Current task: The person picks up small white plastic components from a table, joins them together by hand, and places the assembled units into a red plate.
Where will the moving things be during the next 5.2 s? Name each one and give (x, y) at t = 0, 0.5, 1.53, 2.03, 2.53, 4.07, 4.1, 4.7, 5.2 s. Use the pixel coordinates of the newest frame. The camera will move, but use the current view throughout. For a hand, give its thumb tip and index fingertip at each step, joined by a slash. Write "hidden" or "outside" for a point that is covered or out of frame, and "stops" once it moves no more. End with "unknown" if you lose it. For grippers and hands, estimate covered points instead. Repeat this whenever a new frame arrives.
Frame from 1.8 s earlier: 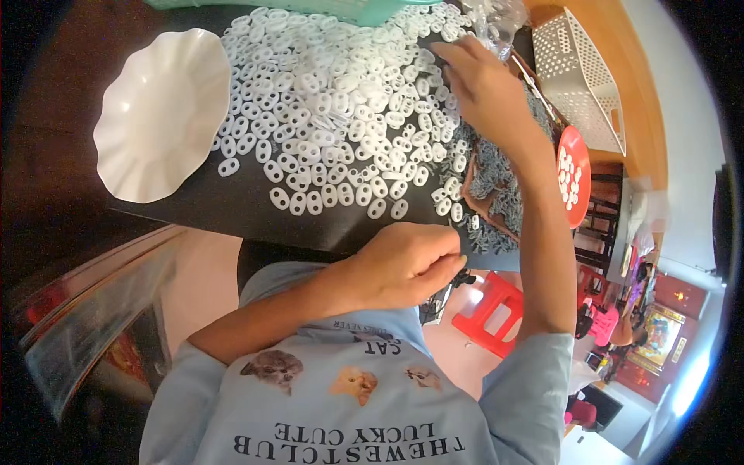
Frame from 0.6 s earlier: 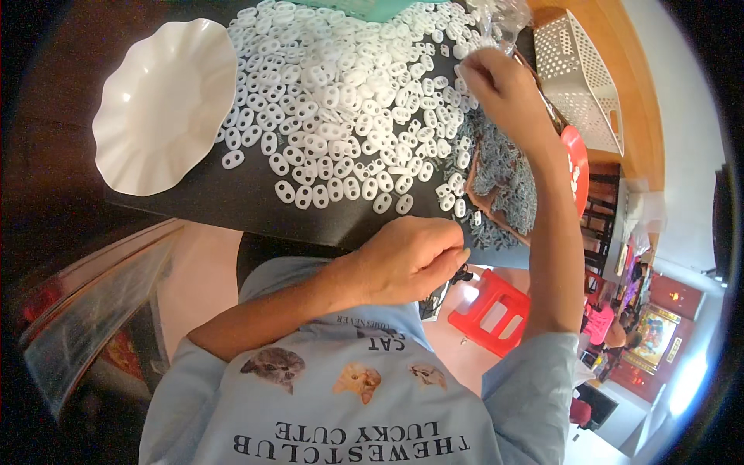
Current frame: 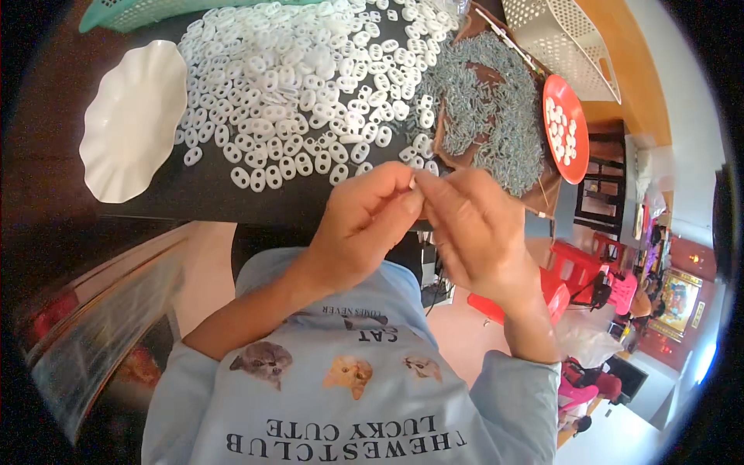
small white plastic cord-lock insert: (413, 183) (437, 215) (430, 206) (430, 209) (425, 198) (415, 205) (416, 206) (421, 208) (418, 199)
left hand: (414, 190)/(430, 197) (433, 223)/(429, 232) (418, 206)/(412, 221) (418, 206)/(413, 222) (412, 195)/(414, 217) (406, 198)/(413, 214) (406, 199)/(410, 217) (408, 202)/(412, 219) (411, 199)/(403, 207)
right hand: (436, 211)/(432, 181) (445, 219)/(458, 213) (498, 74)/(500, 69) (518, 85)/(518, 80) (453, 173)/(454, 174) (423, 188)/(430, 201) (423, 189)/(429, 203) (433, 194)/(432, 201) (401, 10)/(389, 1)

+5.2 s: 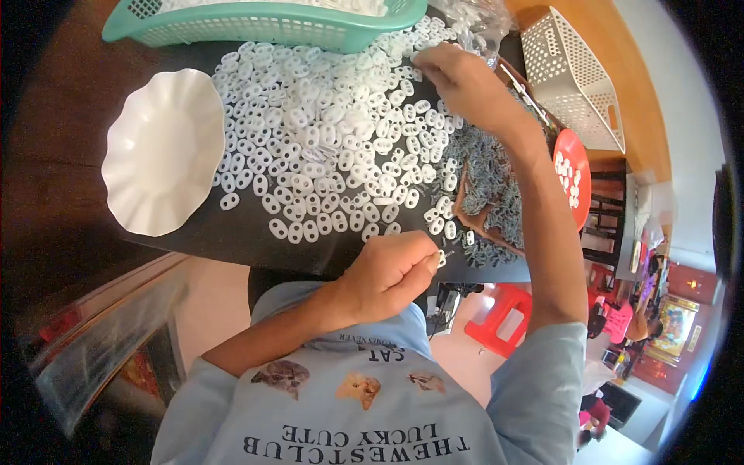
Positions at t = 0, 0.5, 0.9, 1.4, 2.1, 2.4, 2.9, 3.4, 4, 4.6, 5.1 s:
small white plastic cord-lock insert: (441, 258) (442, 259) (441, 258) (430, 257) (429, 262) (431, 272) (433, 271) (431, 261) (442, 258) (441, 261) hidden
small grey metal spring: (449, 252) (451, 254) (450, 253) (440, 250) (440, 257) (441, 269) hidden hidden hidden hidden hidden
white oval plastic cord-lock shell: hidden (436, 92) (423, 89) (436, 142) (453, 250) (452, 266) (445, 269) (439, 250) (449, 257) (446, 261) (436, 264)
left hand: (435, 258)/(427, 263) (435, 260)/(429, 265) (432, 258)/(427, 263) (420, 254)/(421, 266) (419, 252)/(426, 268) (424, 265)/(422, 281) (427, 263)/(422, 280) (425, 253)/(421, 272) (439, 249)/(435, 261) (438, 257)/(434, 267) (429, 253)/(425, 268)
right hand: (437, 68)/(426, 55) (445, 86)/(453, 84) (429, 85)/(438, 81) (462, 174)/(463, 170) (461, 241)/(451, 247) (459, 261)/(455, 260) (450, 262)/(448, 264) (433, 264)/(450, 252) (440, 265)/(460, 253) (439, 271)/(455, 260) (420, 275)/(447, 260)

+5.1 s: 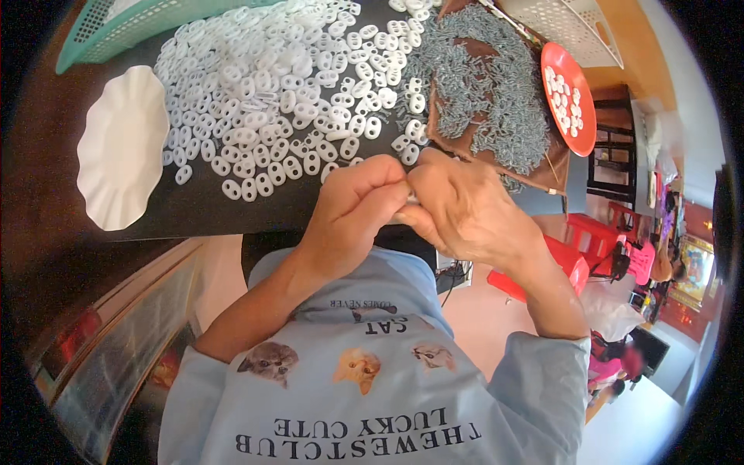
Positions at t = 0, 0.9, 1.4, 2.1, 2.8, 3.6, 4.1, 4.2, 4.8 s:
white oval two-hole plastic piece: hidden hidden hidden hidden hidden hidden (368, 33) (367, 31) (389, 157)
left hand: (400, 185)/(399, 204) (395, 190)/(383, 214) (404, 185)/(399, 206) (390, 189)/(387, 208) (406, 199)/(396, 215) (424, 207)/(404, 215) (424, 207)/(407, 214) unknown
right hand: (396, 213)/(427, 191) (393, 222)/(419, 202) (412, 233)/(434, 188) (554, 123)/(546, 127) (450, 18)/(446, 3) (373, 4)/outside (380, 29)/(377, 23) (376, 27)/(378, 24) (401, 171)/(390, 151)

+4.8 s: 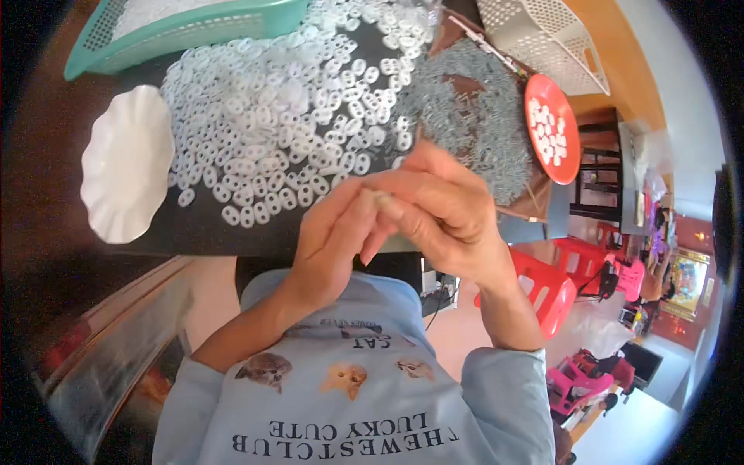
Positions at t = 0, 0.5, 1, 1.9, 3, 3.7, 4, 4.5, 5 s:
white oval two-hole plastic piece: (379, 196) (402, 208) (400, 222) (390, 206) (360, 136) hidden hidden hidden hidden
small white plastic cord-lock insert: hidden hidden hidden hidden (373, 45) (374, 178) (373, 200) (384, 207) (393, 213)
left hand: (368, 193)/(394, 206) (385, 199)/(401, 231) (380, 203)/(377, 247) (378, 204)/(379, 208) (345, 134)/(355, 152) (367, 183)/(373, 199) (361, 188)/(377, 207) (363, 183)/(375, 213) (389, 215)/(383, 225)
right hand: (389, 210)/(379, 192) (412, 213)/(401, 197) (409, 220)/(410, 209) (408, 173)/(409, 168) (379, 42)/(389, 43) (391, 186)/(395, 176) (392, 216)/(403, 200) (397, 202)/(407, 205) (412, 221)/(415, 218)

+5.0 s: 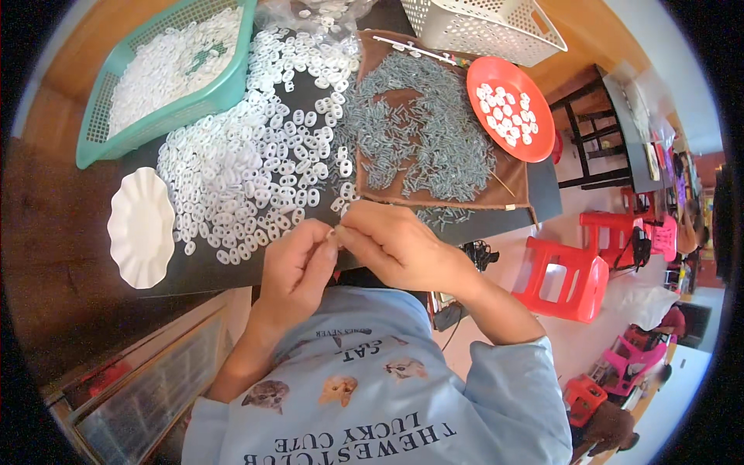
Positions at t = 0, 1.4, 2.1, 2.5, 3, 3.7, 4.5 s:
small white plastic cord-lock insert: (332, 234) (338, 226) (329, 215) (325, 218) (326, 222) (326, 225) (331, 228)
left hand: (328, 236)/(331, 245) (326, 226)/(339, 232) (316, 223)/(332, 225) (311, 222)/(329, 225) (314, 224)/(331, 230) (313, 228)/(327, 234) (321, 230)/(329, 239)
right hand: (348, 237)/(354, 234) (390, 166)/(383, 160) (335, 202)/(340, 204) (331, 205)/(338, 206) (330, 214)/(341, 216) (331, 175)/(336, 177) (308, 90)/(304, 82)

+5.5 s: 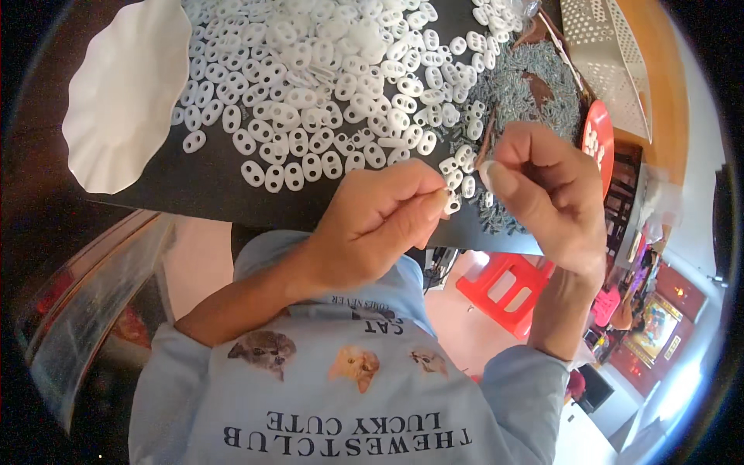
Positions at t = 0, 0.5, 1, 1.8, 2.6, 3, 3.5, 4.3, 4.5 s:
small white plastic cord-lock insert: (451, 202) (452, 212) (451, 211) (450, 209) (448, 222) stops
white oval plastic cord-lock shell: (486, 174) (470, 194) (472, 196) (458, 191) (456, 218) (457, 220) (456, 219) (448, 223) (452, 224)
left hand: (434, 198)/(440, 210) (439, 207)/(442, 219) (436, 206)/(441, 221) (438, 203)/(438, 220) (442, 203)/(440, 217) (442, 205)/(440, 219) (444, 206)/(439, 223) (434, 203)/(427, 226) (438, 207)/(431, 227)
right hand: (495, 172)/(508, 179) (479, 190)/(484, 189) (482, 191)/(489, 196) (461, 194)/(469, 199) (442, 233)/(462, 203) (442, 232)/(461, 206) (434, 236)/(467, 199) (429, 240)/(460, 219) (472, 231)/(472, 212)

